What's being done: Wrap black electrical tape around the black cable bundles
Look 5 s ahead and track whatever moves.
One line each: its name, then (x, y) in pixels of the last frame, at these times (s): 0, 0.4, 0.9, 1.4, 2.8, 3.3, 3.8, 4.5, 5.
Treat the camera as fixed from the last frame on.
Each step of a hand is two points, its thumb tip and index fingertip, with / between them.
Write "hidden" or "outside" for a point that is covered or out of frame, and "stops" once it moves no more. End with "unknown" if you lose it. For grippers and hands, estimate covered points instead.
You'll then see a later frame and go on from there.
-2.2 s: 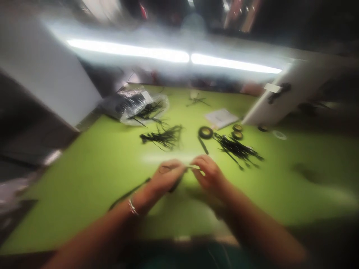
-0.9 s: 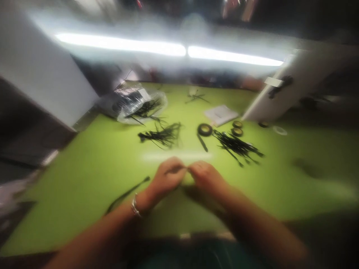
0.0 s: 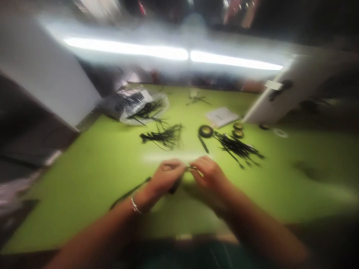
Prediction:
left hand: (187, 167)/(186, 174) (192, 171)/(192, 171) (191, 168)/(190, 174) (187, 170)/(188, 175) (192, 169)/(193, 171) (188, 167)/(186, 174) (192, 171)/(191, 167) (185, 172)/(190, 176) (188, 171)/(187, 175)
right hand: (192, 170)/(189, 170) (194, 168)/(192, 172) (198, 165)/(196, 171) (191, 171)/(190, 176) (195, 167)/(193, 170) (194, 168)/(190, 170) (197, 165)/(193, 167) (193, 171)/(186, 168) (195, 169)/(194, 176)

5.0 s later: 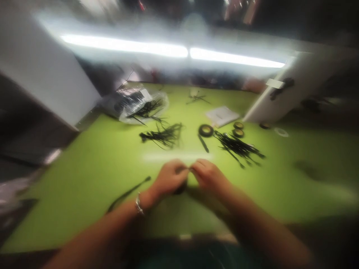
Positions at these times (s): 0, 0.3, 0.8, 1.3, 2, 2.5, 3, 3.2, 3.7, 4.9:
black electrical tape roll: (179, 188) (187, 185) (176, 186) (176, 184) (177, 181) (181, 183) (185, 185) (181, 186) (178, 186) hidden
thin black looped cable: (190, 170) (192, 165) (191, 167) (189, 170) (191, 166) (188, 169) (192, 168) (194, 166) (192, 166) (192, 179)
left hand: (188, 170)/(187, 174) (192, 170)/(194, 165) (189, 167)/(188, 172) (187, 171)/(188, 174) (187, 166)/(190, 175) (186, 171)/(188, 174) (193, 173)/(194, 168) (191, 175)/(193, 171) (191, 167)/(190, 174) (187, 183)/(191, 186)
right hand: (195, 169)/(194, 176) (196, 165)/(193, 170) (197, 168)/(189, 167) (189, 174)/(192, 181) (196, 166)/(191, 165) (193, 174)/(189, 175) (198, 170)/(193, 171) (201, 167)/(196, 170) (197, 168)/(194, 172) (194, 185)/(198, 190)

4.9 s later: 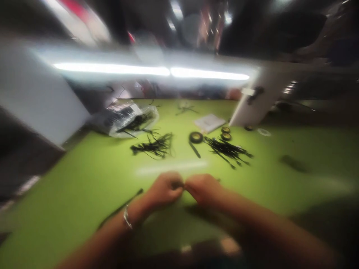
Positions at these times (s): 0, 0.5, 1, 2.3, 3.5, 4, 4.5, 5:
black electrical tape roll: hidden (172, 198) (171, 193) (173, 184) (172, 204) (174, 200) (175, 194) (182, 193)
thin black looped cable: (185, 185) (220, 226) (217, 163) hidden hidden hidden hidden hidden
thin black looped cable: hidden hidden hidden (174, 152) (187, 183) (185, 182) (179, 171) (180, 172)
left hand: (180, 190)/(184, 193) (185, 197)/(187, 207) (183, 179)/(181, 183) (177, 168)/(181, 168) (187, 184)/(188, 187) (185, 181)/(185, 186) (186, 177)/(186, 176) (184, 175)/(184, 173)
right hand: (188, 191)/(192, 196) (228, 229)/(236, 242) (211, 163)/(208, 163) (177, 153)/(176, 155) (185, 174)/(185, 176) (189, 180)/(194, 185) (186, 173)/(183, 174) (186, 177)/(181, 178)

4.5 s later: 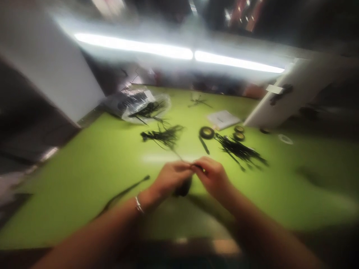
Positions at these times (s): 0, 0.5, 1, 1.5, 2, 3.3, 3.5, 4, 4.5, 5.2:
left hand: (195, 171)/(195, 171) (194, 170)/(193, 167) (192, 169)/(192, 174) (191, 167)/(189, 171) (192, 168)/(192, 170) (195, 169)/(194, 170) (193, 169)/(194, 170) (190, 164)/(187, 176) (189, 164)/(188, 172) (194, 167)/(194, 174)
right hand: (196, 167)/(192, 168) (195, 172)/(190, 172) (193, 169)/(193, 173) (194, 171)/(194, 179) (198, 171)/(191, 168) (197, 167)/(192, 170) (196, 169)/(188, 167) (195, 172)/(189, 171) (197, 171)/(191, 168) (197, 168)/(196, 175)

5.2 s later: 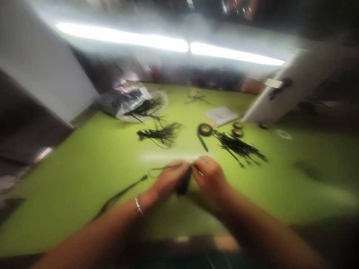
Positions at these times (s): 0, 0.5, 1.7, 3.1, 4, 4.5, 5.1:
black electrical tape roll: (183, 182) (182, 187) (177, 188) (179, 188) (180, 186) (177, 187) (183, 189)
left hand: (193, 165)/(192, 172) (194, 170)/(194, 172) (189, 165)/(186, 174) (191, 164)/(186, 181) (194, 170)/(194, 175) (190, 164)/(185, 176) (198, 171)/(197, 175)
right hand: (195, 166)/(195, 173) (197, 164)/(196, 172) (193, 173)/(187, 173) (195, 168)/(191, 165) (197, 167)/(193, 170) (196, 169)/(191, 169) (196, 166)/(194, 172)

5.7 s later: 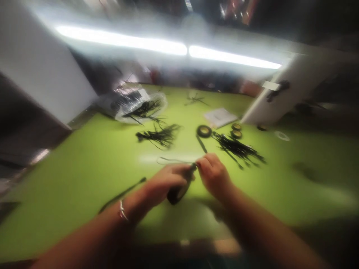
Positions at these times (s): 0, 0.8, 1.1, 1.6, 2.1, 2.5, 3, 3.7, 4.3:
left hand: (187, 181)/(197, 175) (188, 166)/(188, 175) (185, 160)/(189, 176) (192, 170)/(189, 171) (187, 171)/(184, 177) (188, 166)/(185, 174) (194, 175)/(190, 176) (187, 165)/(187, 172) (191, 168)/(188, 176)
right hand: (201, 163)/(197, 167) (192, 169)/(190, 170) (193, 169)/(195, 175) (197, 168)/(200, 176) (199, 167)/(200, 178) (193, 169)/(194, 172) (195, 167)/(197, 174) (196, 170)/(192, 170) (192, 171)/(193, 177)

